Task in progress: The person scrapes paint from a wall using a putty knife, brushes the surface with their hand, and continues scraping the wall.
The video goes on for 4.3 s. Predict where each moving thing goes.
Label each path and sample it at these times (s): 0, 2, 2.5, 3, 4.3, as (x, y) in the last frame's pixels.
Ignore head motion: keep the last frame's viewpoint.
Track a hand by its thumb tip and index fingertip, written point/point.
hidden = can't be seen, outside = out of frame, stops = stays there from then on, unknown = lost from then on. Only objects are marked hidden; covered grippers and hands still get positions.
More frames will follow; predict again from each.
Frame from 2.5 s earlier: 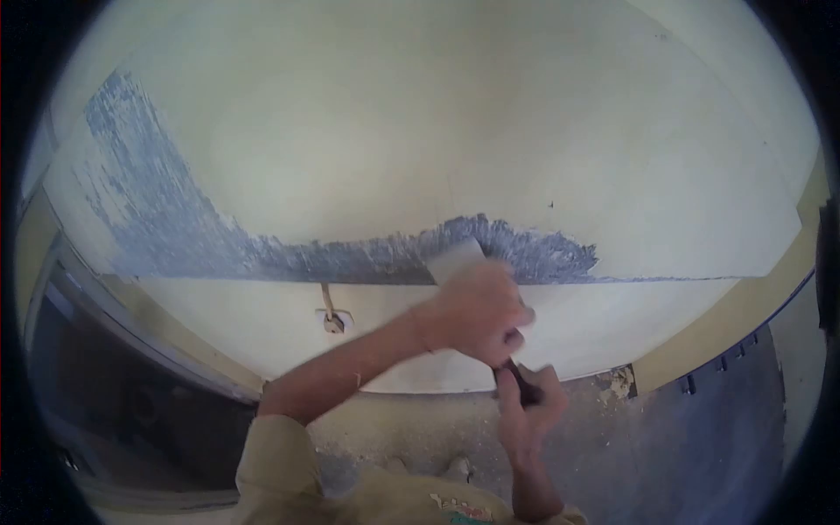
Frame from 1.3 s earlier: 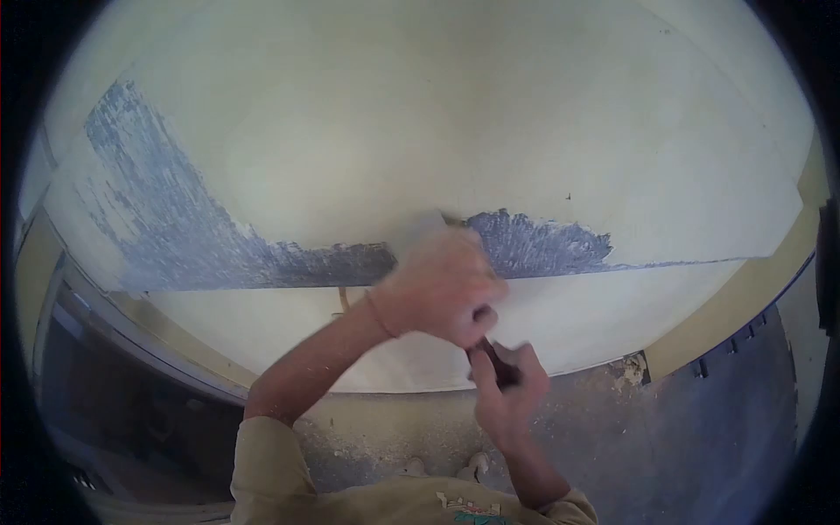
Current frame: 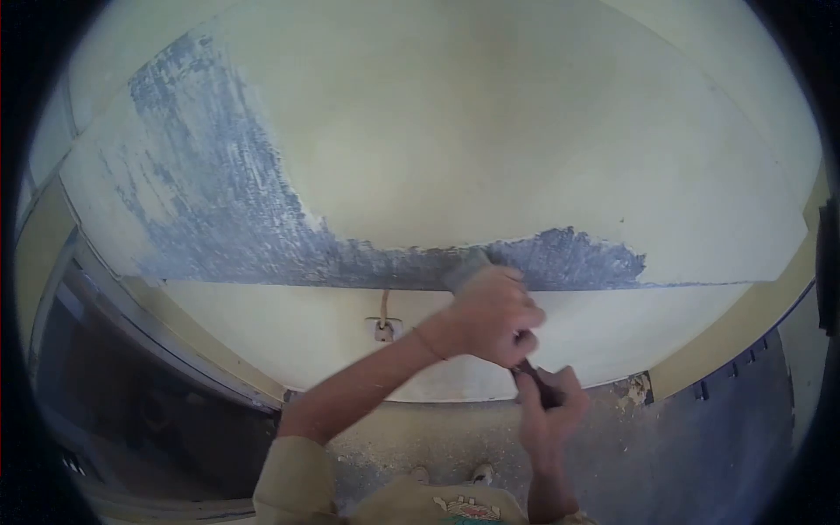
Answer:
putty knife with dark red handle: (504, 328) outside outside hidden (572, 470)
left hand: (522, 330)/(509, 327) (317, 451)/(319, 446) (367, 467)/(362, 465) (492, 289)/(408, 276) (562, 494)/(557, 488)
right hand: (517, 373)/(533, 386) (536, 520)/(534, 522) outside outside (569, 482)/(561, 476)

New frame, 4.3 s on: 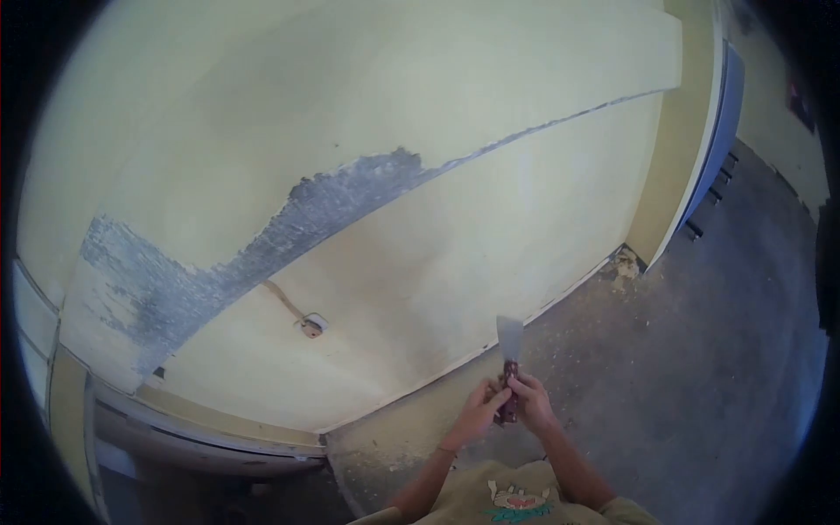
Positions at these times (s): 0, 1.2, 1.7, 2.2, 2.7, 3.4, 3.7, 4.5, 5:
putty knife with dark red handle: (511, 365) (422, 231) (431, 220) (431, 218) (427, 224) (423, 226) (427, 225) (427, 228) (445, 214)
left hand: (510, 392)/(510, 389) (410, 251)/(425, 251) (421, 243)/(427, 241) (419, 243)/(422, 241) (418, 242)/(426, 244) (418, 236)/(425, 241) (425, 238)/(432, 243) (428, 235)/(435, 243) (439, 228)/(447, 236)
right hand: (514, 377)/(505, 375) (437, 188)/(428, 195) (443, 174)/(433, 191) (450, 172)/(437, 190) (446, 179)/(432, 194) (447, 178)/(433, 194) (446, 180)/(435, 197) (448, 177)/(438, 197) (458, 174)/(443, 193)

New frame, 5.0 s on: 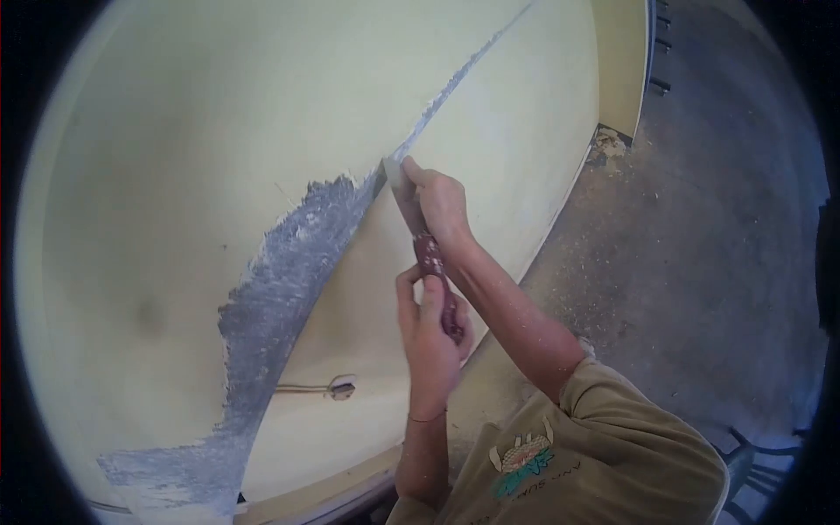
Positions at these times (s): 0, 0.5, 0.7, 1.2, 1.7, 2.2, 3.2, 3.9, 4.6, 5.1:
putty knife with dark red handle: (421, 238) (411, 262) (413, 257) (418, 260) (426, 227) (415, 251) (435, 218) (430, 244) (432, 216) (459, 199)
left hand: (426, 278)/(441, 273) (413, 300)/(428, 294) (420, 292)/(433, 287) (433, 283)/(442, 279) (433, 274)/(445, 268) (427, 283)/(437, 277) (439, 254)/(451, 253) (442, 263)/(451, 259) (441, 240)/(453, 242) (466, 237)/(471, 233)
right hand: (409, 166)/(402, 202) (402, 182)/(397, 211) (403, 184)/(399, 209) (402, 182)/(401, 215) (412, 163)/(409, 198) (402, 171)/(403, 210) (421, 157)/(419, 193) (413, 162)/(406, 197) (423, 145)/(417, 177) (453, 127)/(441, 161)

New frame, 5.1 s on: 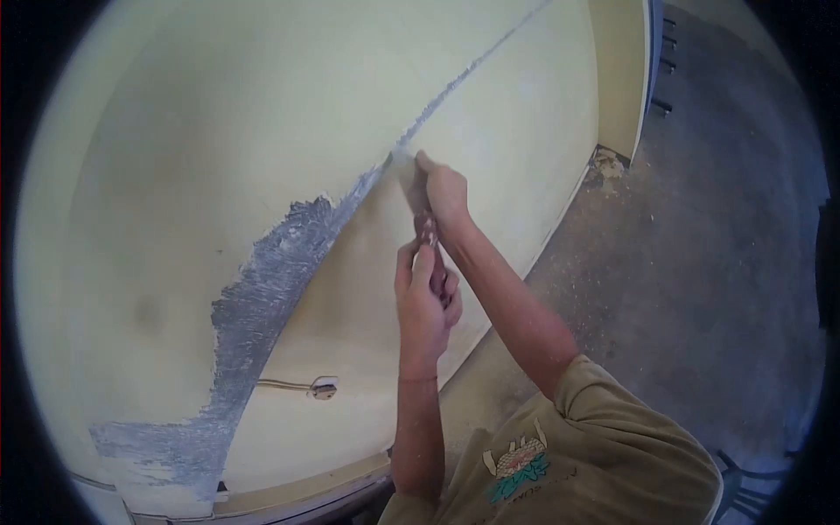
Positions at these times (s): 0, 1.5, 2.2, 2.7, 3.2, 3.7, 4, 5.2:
putty knife with dark red handle: (424, 220) (393, 311) (367, 282) (361, 271) (357, 273) (358, 273) (356, 264) (346, 275)
left hand: (423, 255)/(431, 252) (378, 290)/(396, 290) (356, 252)/(375, 232) (351, 234)/(349, 251) (352, 238)/(347, 258) (350, 232)/(346, 256) (351, 225)/(344, 249) (343, 217)/(341, 256)
right hand: (426, 153)/(413, 185) (449, 377)/(454, 332) (377, 336)/(379, 287) (358, 325)/(369, 307) (351, 327)/(363, 315) (352, 321)/(365, 307) (356, 318)/(370, 309) (350, 316)/(365, 302)

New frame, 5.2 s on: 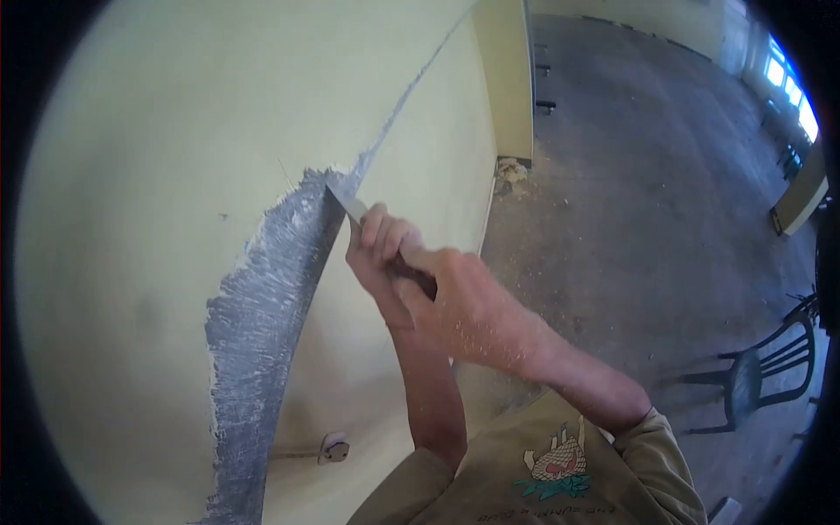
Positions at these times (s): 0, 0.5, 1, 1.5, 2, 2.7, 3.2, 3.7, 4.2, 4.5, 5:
putty knife with dark red handle: (378, 239) (394, 210) (392, 212) (382, 231) (383, 228) (393, 197) (389, 211) (385, 226) (420, 209) (574, 270) (660, 262)
left hand: (352, 192)/(362, 226) (366, 185)/(383, 210) (357, 190)/(371, 215) (360, 205)/(363, 208) (368, 205)/(370, 212) (377, 186)/(379, 197) (369, 199)/(374, 214) (374, 205)/(373, 222) (401, 222)/(420, 216) (446, 261)/(415, 269) (495, 158)/(470, 148)
right hand: (408, 266)/(412, 256) (425, 244)/(423, 240) (415, 263)/(413, 264) (405, 252)/(410, 256) (400, 252)/(407, 260) (405, 241)/(409, 246) (406, 258)/(411, 269) (403, 242)/(401, 239) (461, 222)/(448, 218) (584, 275)/(599, 276) (663, 264)/(671, 269)

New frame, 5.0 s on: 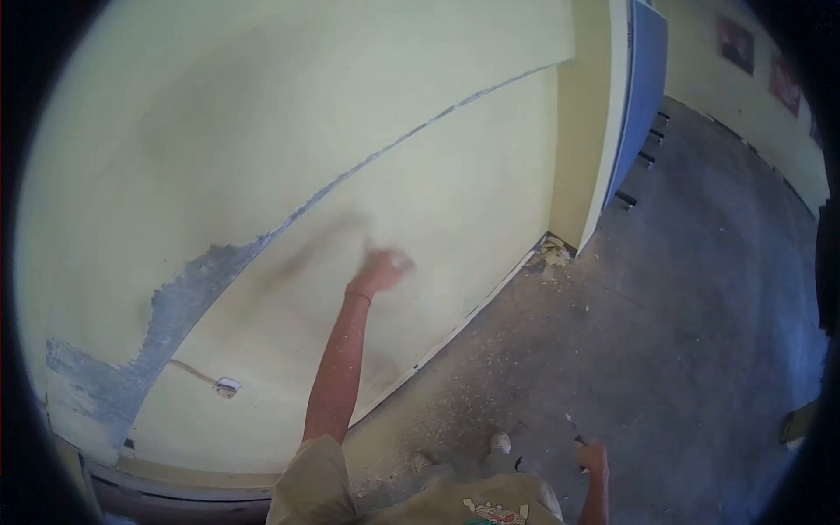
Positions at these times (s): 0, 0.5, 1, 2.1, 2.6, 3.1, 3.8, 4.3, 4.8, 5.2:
putty knife with dark red handle: (579, 438) (585, 454) (573, 406) (404, 345) (332, 325) (308, 287) (294, 268) (292, 265) (302, 262) (291, 257)
left hand: (410, 264)/(394, 244) (421, 437)/(422, 436) (410, 471)/(413, 466) (398, 383)/(412, 380) (340, 343)/(348, 336) (329, 310)/(327, 298) (319, 284)/(322, 284) (314, 275)/(319, 275) (317, 270)/(327, 269) (311, 264)/(323, 259)
right hand: (578, 443)/(586, 453) (577, 462)/(579, 466) (570, 406)/(569, 408) (390, 316)/(391, 313) (314, 284)/(316, 290) (285, 250)/(292, 254) (268, 228)/(274, 236) (266, 226)/(276, 233) (273, 229)/(285, 233) (260, 226)/(269, 230)

